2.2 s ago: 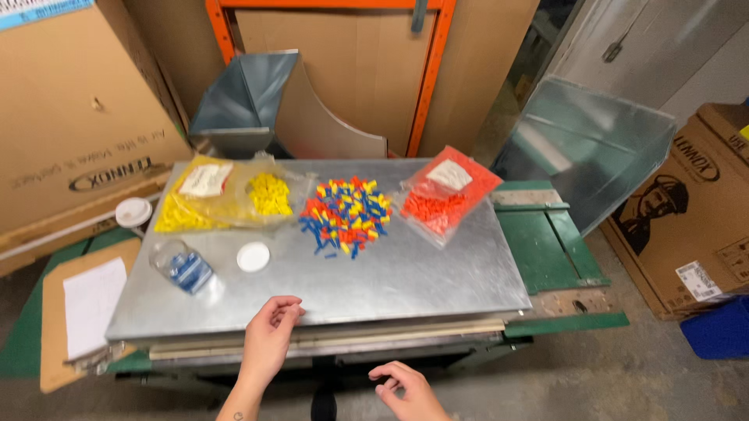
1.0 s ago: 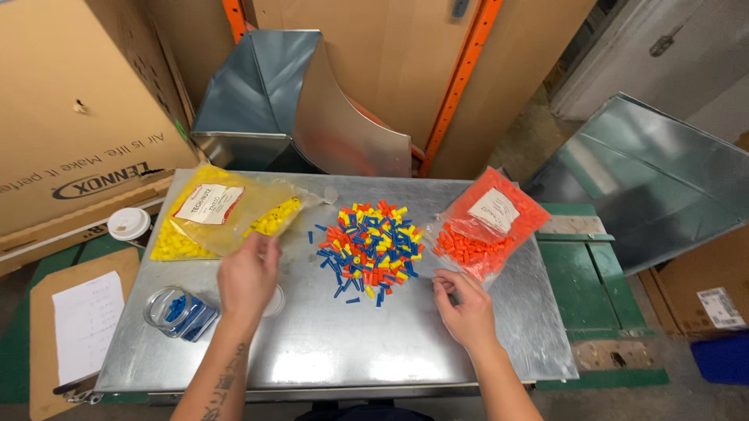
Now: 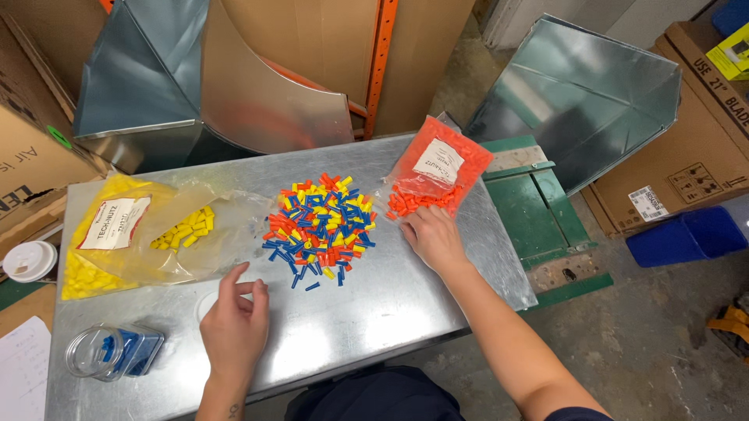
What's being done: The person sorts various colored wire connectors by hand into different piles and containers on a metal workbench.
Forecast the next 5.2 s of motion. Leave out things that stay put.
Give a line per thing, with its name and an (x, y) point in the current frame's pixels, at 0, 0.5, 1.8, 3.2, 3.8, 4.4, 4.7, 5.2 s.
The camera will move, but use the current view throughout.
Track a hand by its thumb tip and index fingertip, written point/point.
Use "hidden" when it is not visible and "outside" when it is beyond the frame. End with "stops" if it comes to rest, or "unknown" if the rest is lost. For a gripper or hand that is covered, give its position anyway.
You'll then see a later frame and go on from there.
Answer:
plastic bag of orange wire connectors: (435, 175) (434, 175) (448, 135) (426, 189) stops
blue wire connector: (312, 287) (312, 287) (312, 287) (312, 287) (317, 290) (315, 288) (261, 295) hidden
orange wire connector: hidden hidden hidden (357, 257) (412, 220) hidden hidden hidden
left hand: (258, 286)/(245, 268) (280, 293)/(278, 278) (314, 315)/(316, 301) (308, 303)/(307, 295) (315, 295)/(316, 287) (309, 297)/(308, 292) (251, 310)/(248, 307) (83, 369)/(76, 368)
right hand: (402, 228)/(406, 223) (388, 218)/(396, 216) (475, 116)/(479, 122) (359, 262)/(361, 255) (414, 228)/(417, 222) (348, 266)/(352, 258) (349, 267)/(354, 260) (288, 289)/(289, 284)

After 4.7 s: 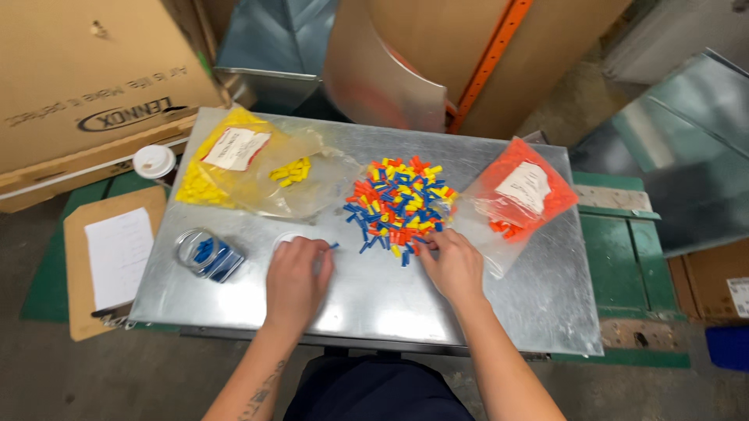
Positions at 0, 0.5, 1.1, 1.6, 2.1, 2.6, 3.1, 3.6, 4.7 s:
blue wire connector: hidden (363, 244) (196, 243) hidden hidden hidden hidden hidden hidden
blue wire connector: hidden hidden hidden hidden (344, 238) (187, 243) hidden hidden hidden
blue wire connector: (405, 258) (405, 258) (405, 258) (405, 258) (404, 250) (391, 247) (258, 255) (189, 231) hidden
left hand: (326, 255)/(325, 252) (187, 255)/(184, 253) (259, 306)/(259, 300) (349, 260)/(345, 251) (339, 246)/(332, 244) (186, 252)/(180, 252) (252, 268)/(248, 260) (147, 249)/(142, 246) (348, 224)/(342, 222)
right hand: (419, 247)/(426, 243) (364, 247)/(367, 243) (206, 249)/(202, 238) (400, 274)/(403, 270) (403, 261)/(411, 258) (392, 260)/(398, 258) (259, 271)/(257, 263) (187, 238)/(188, 231) (430, 281)/(427, 273)

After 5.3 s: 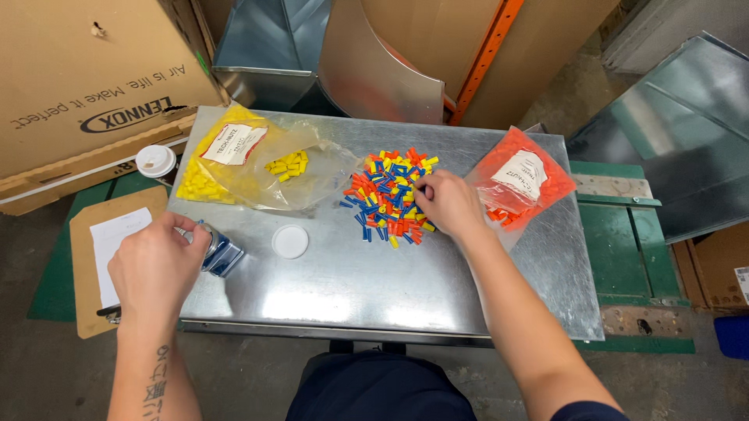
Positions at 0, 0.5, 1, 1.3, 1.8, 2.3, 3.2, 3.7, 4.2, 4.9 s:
blue wire connector: hidden (406, 189) (277, 202) (179, 237) hidden hidden hidden hidden hidden hidden
blue wire connector: hidden hidden hidden hidden hidden hidden hidden (361, 229) (280, 226) hidden
blue wire connector: hidden hidden hidden hidden hidden hidden hidden hidden (377, 225) (205, 234)
left hand: (199, 230)/(192, 234) (188, 235)/(188, 241) (176, 260)/(133, 244) (213, 262)/(157, 238) (261, 259)/(239, 246) (349, 222)/(353, 218) (239, 244)/(234, 241) (362, 235)/(351, 232) (282, 235)/(276, 234) (224, 271)/(222, 272)
right hand: (418, 192)/(417, 187) (407, 191)/(412, 190) (282, 209)/(280, 199) (182, 242)/(198, 235) (322, 238)/(321, 233) (372, 240)/(376, 232) (378, 240)/(382, 233) (382, 236)/(383, 235) (380, 233)/(382, 229) (213, 239)/(214, 234)

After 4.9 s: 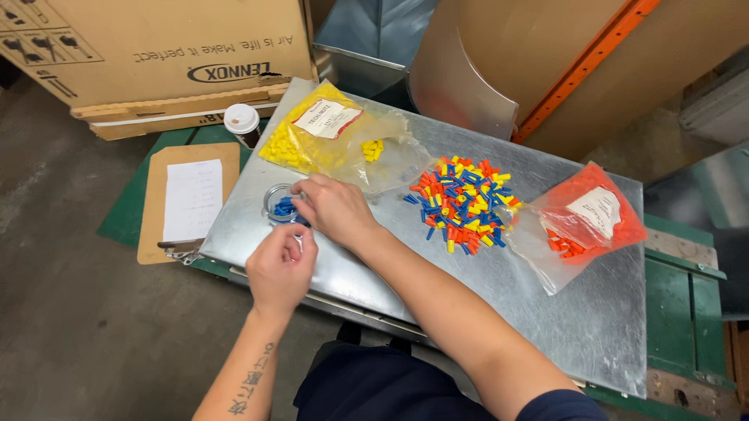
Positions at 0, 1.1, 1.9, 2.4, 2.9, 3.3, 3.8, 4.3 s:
blue wire connector: (429, 233) (398, 207) hidden hidden hidden hidden hidden hidden
yellow wire connector: (451, 246) (473, 241) (397, 157) hidden hidden hidden hidden hidden
yellow wire connector: hidden hidden hidden hidden hidden (493, 245) (474, 238) (385, 158)
left hand: (305, 234)/(305, 234) (393, 218)/(382, 219) (364, 265)/(362, 262) (412, 253)/(410, 242) (445, 230)/(444, 222) (431, 223)/(432, 215) (382, 169)/(385, 168) (415, 227)/(408, 228)
right hand: (300, 202)/(301, 198) (457, 253)/(464, 248) (400, 166)/(400, 161) (486, 248)/(488, 242) (496, 252)/(498, 244) (492, 254)/(496, 248) (478, 246)/(480, 240) (391, 161)/(390, 158)

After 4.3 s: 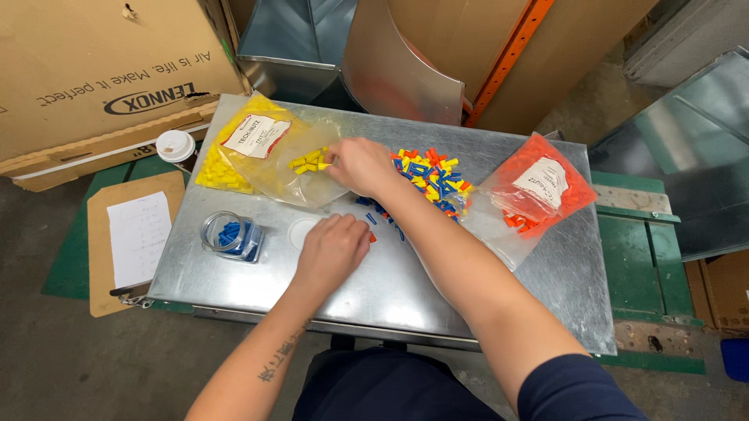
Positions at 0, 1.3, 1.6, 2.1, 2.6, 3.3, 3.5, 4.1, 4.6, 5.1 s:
orange wire connector: (371, 237) (371, 237) (371, 237) (374, 238) (366, 260) (469, 237) (515, 221) hidden hidden hidden
yellow wire connector: hidden hidden (432, 214) (427, 204) (330, 175) (336, 177) stops
orange wire connector: hidden hidden hidden hidden hidden hidden hidden (438, 241) (450, 246) (506, 222)
left hand: (366, 232)/(360, 234) (391, 194)/(386, 186) (349, 180)/(345, 168) (368, 242)/(373, 232) (369, 264)/(365, 257) (442, 248)/(440, 239) (429, 246)/(426, 237) (435, 246)/(429, 235) (453, 253)/(449, 252) (397, 253)/(395, 255)
right hand: (331, 169)/(330, 165) (449, 244)/(449, 235) (433, 220)/(432, 210) (430, 212)/(431, 202) (336, 178)/(336, 175) (468, 244)/(467, 233) (510, 227)/(513, 220) (450, 251)/(448, 240) (454, 257)/(453, 245) (501, 226)/(506, 220)

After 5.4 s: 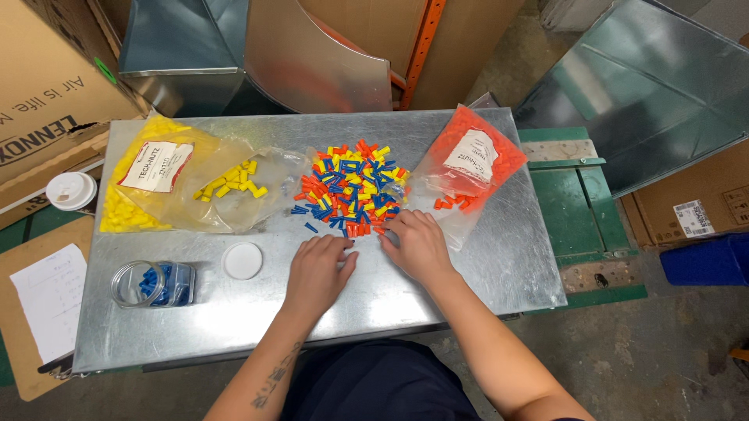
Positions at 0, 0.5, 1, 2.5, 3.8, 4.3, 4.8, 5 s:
plastic bag of orange wire connectors: (467, 168) (467, 168) (467, 168) (467, 168) (474, 149) (468, 172) stops
orange wire connector: (379, 230) (440, 197) hidden hidden hidden hidden hidden hidden
left hand: (354, 255)/(352, 249) (371, 229)/(364, 222) (421, 222)/(410, 219) (352, 240)/(346, 234) (367, 245)/(366, 245) (369, 235)/(376, 227) (366, 230)/(368, 229) (313, 236)/(312, 230)
right hand: (385, 236)/(385, 228) (439, 207)/(444, 201) (462, 239)/(465, 234) (439, 212)/(441, 205) (501, 158)/(507, 164) (449, 246)/(452, 239) (411, 225)/(415, 214) (407, 222)/(411, 211)

